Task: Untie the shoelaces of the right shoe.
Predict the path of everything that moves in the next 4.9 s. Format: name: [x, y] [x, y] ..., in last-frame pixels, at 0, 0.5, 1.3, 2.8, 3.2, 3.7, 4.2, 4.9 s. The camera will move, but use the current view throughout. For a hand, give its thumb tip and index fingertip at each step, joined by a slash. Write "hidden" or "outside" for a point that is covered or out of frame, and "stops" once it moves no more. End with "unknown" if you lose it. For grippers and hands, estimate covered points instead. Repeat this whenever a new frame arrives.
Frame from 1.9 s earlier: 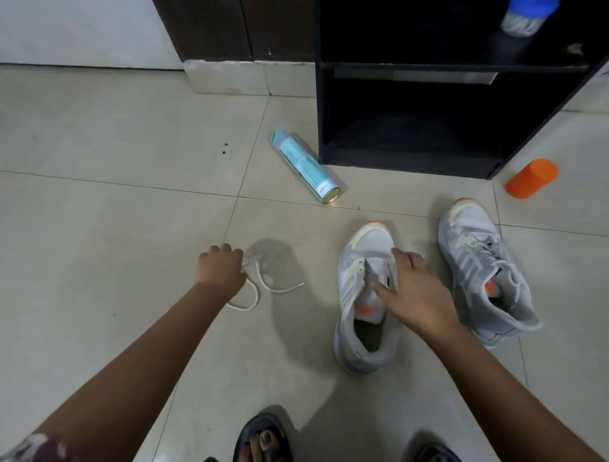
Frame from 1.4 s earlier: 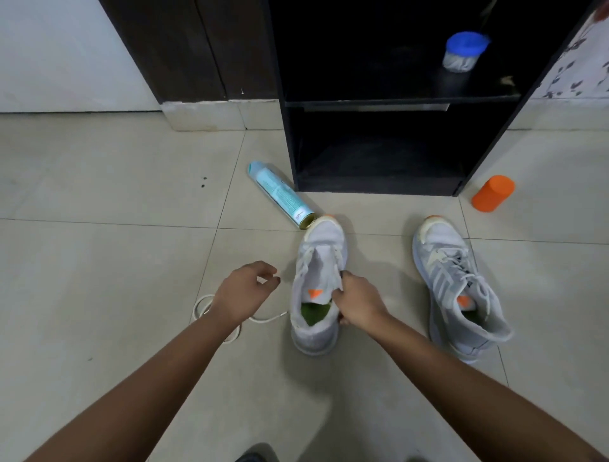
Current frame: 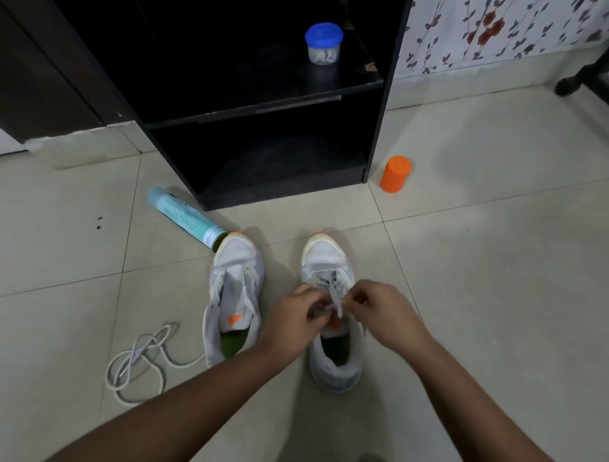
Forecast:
white shoelace: [334, 295] [334, 283] [331, 295] [326, 291] [338, 294] [347, 299] stops
left hand: [332, 309]/[331, 302] [332, 305]/[337, 303] [320, 310]/[307, 304] [314, 305]/[316, 305] [319, 308]/[322, 299] [337, 294]/[333, 293] [337, 306]/[329, 307] [340, 303]/[337, 305]
right hand: [347, 298]/[347, 304] [357, 270]/[356, 260] [373, 286]/[404, 269] [334, 305]/[329, 286] [380, 255]/[389, 240] [349, 314]/[358, 315] stops

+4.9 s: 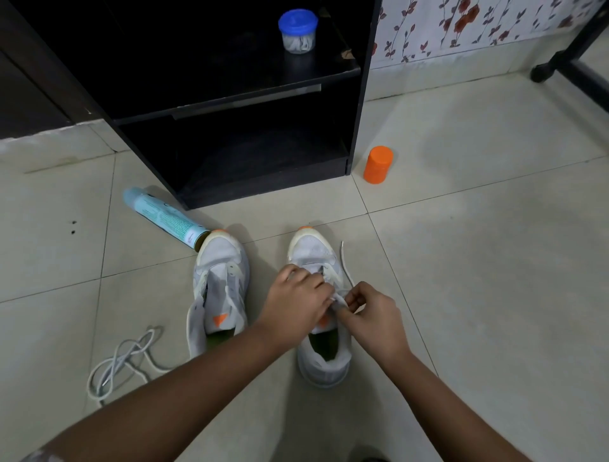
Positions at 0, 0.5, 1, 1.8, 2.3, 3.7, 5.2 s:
white shoelace: [335, 291] [313, 288] [310, 282] [304, 281] [308, 286] [334, 282] [306, 276]
left hand: [327, 297]/[324, 299] [250, 258]/[246, 248] [309, 299]/[308, 295] [300, 295]/[300, 292] [299, 294]/[300, 291] [325, 290]/[324, 286] [301, 290]/[304, 283]
right hand: [335, 303]/[347, 306] [340, 307]/[349, 305] [323, 305]/[323, 294] [316, 289]/[317, 289] [317, 296]/[316, 293] [339, 290]/[344, 298] [313, 292]/[315, 285]

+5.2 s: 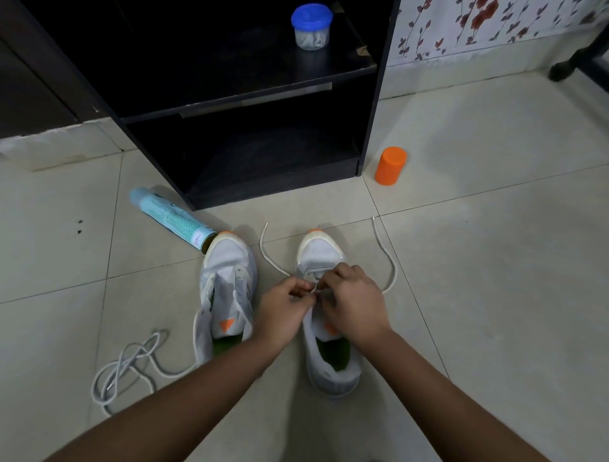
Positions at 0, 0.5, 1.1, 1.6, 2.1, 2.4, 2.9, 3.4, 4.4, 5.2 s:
white shoelace: [316, 282] [315, 281] [315, 281] [339, 281] [343, 282] [327, 278] [320, 277] [335, 278] [311, 275] [327, 274]
left hand: [311, 296]/[314, 289] [307, 293]/[310, 290] [307, 293]/[310, 289] [313, 293]/[312, 283] [333, 291]/[334, 286] [283, 281]/[286, 266] [271, 262]/[279, 264] [322, 276]/[327, 277] [302, 288]/[308, 281] [302, 285]/[305, 280]
right hand: [323, 299]/[325, 291] [331, 280]/[325, 269] [325, 293]/[324, 280] [371, 271]/[387, 261] [347, 295]/[350, 300] [355, 295]/[356, 300] [354, 294]/[356, 300] [346, 294]/[350, 299] [319, 287]/[322, 281] [370, 255]/[365, 248]

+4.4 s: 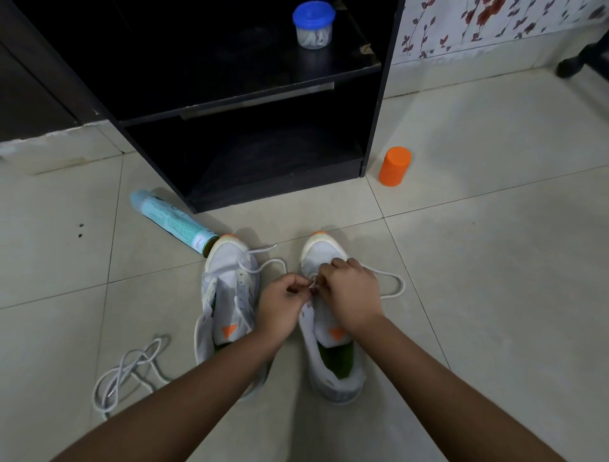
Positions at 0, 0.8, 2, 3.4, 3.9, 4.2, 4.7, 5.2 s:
white shoelace: [315, 279] [331, 279] [353, 284] [347, 282] [347, 283] [344, 282] [338, 282] [337, 287]
left hand: [305, 292]/[312, 286] [305, 290]/[308, 285] [304, 290]/[305, 283] [335, 281]/[335, 280] [339, 282]/[335, 285] [336, 279]/[328, 281] [328, 276]/[326, 284] [335, 285]/[332, 283]
right hand: [323, 292]/[326, 286] [375, 259]/[370, 252] [414, 249]/[406, 250] [343, 296]/[353, 300] [350, 292]/[364, 303] [346, 294]/[359, 305] [351, 297]/[363, 307] [346, 297]/[357, 306]

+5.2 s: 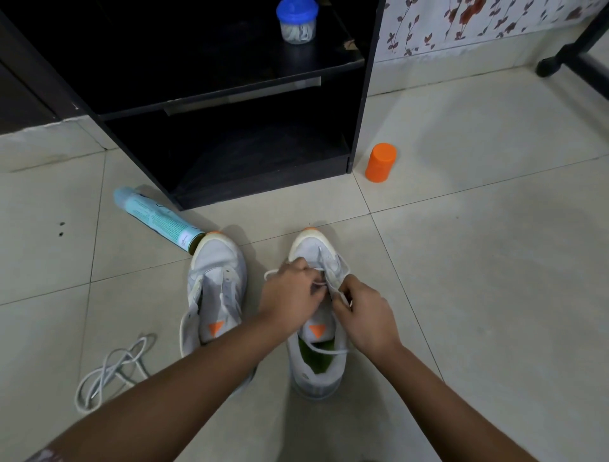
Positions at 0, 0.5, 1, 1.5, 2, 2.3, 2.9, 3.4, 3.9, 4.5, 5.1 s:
white shoelace: [324, 281] [318, 275] [296, 271] [315, 273] [299, 261] [294, 252] [295, 249] [315, 284] [289, 268] [277, 262] [311, 267]
left hand: [322, 280]/[319, 278] [308, 268]/[311, 259] [270, 250]/[270, 267] [311, 269]/[316, 262] [294, 251]/[304, 237] [312, 266]/[311, 269] [306, 260]/[310, 260] [317, 264]/[316, 269] [273, 236]/[283, 218] [259, 243]/[274, 221] [264, 270]/[287, 252]
right hand: [332, 291]/[344, 300] [332, 291]/[344, 299] [329, 285]/[339, 300] [330, 281]/[339, 287] [329, 287]/[340, 292] [329, 287]/[341, 291] [332, 288]/[344, 293] [331, 289]/[341, 291] [329, 288]/[338, 291] [317, 287]/[320, 275] [370, 234]/[367, 234]

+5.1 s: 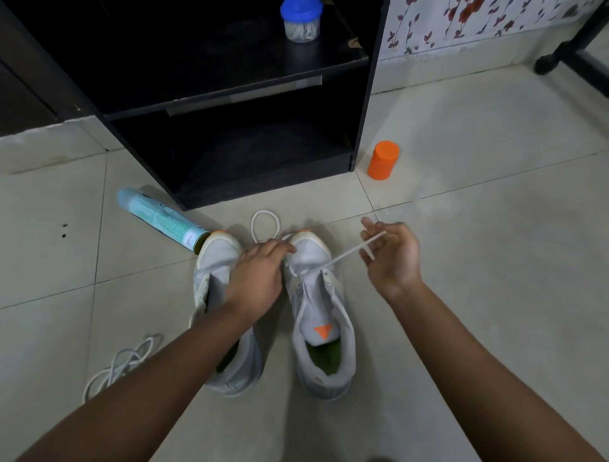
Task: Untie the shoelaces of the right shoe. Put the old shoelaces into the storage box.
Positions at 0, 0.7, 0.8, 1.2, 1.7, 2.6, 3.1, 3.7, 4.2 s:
white sneaker: [318, 313] [321, 314] [321, 314] [322, 314] [324, 312] [331, 300] stops
white shoelace: [319, 264] [279, 257] [281, 260] [268, 246] [256, 254] [229, 295] [181, 319] [87, 396] hidden
left hand: [271, 268]/[294, 250] [222, 230]/[224, 224] [256, 246]/[260, 229] [219, 220]/[229, 219] [195, 228]/[186, 226] [207, 299]/[191, 242] [125, 291]/[100, 328] [131, 318]/[130, 314] [206, 77]/[225, 80]
right hand: [376, 231]/[374, 230] [310, 295]/[320, 300] [307, 295]/[318, 299] [311, 294]/[320, 299] [310, 292]/[321, 295] [264, 267]/[252, 292] [254, 308]/[244, 312] [245, 280]/[237, 283] [281, 35]/outside

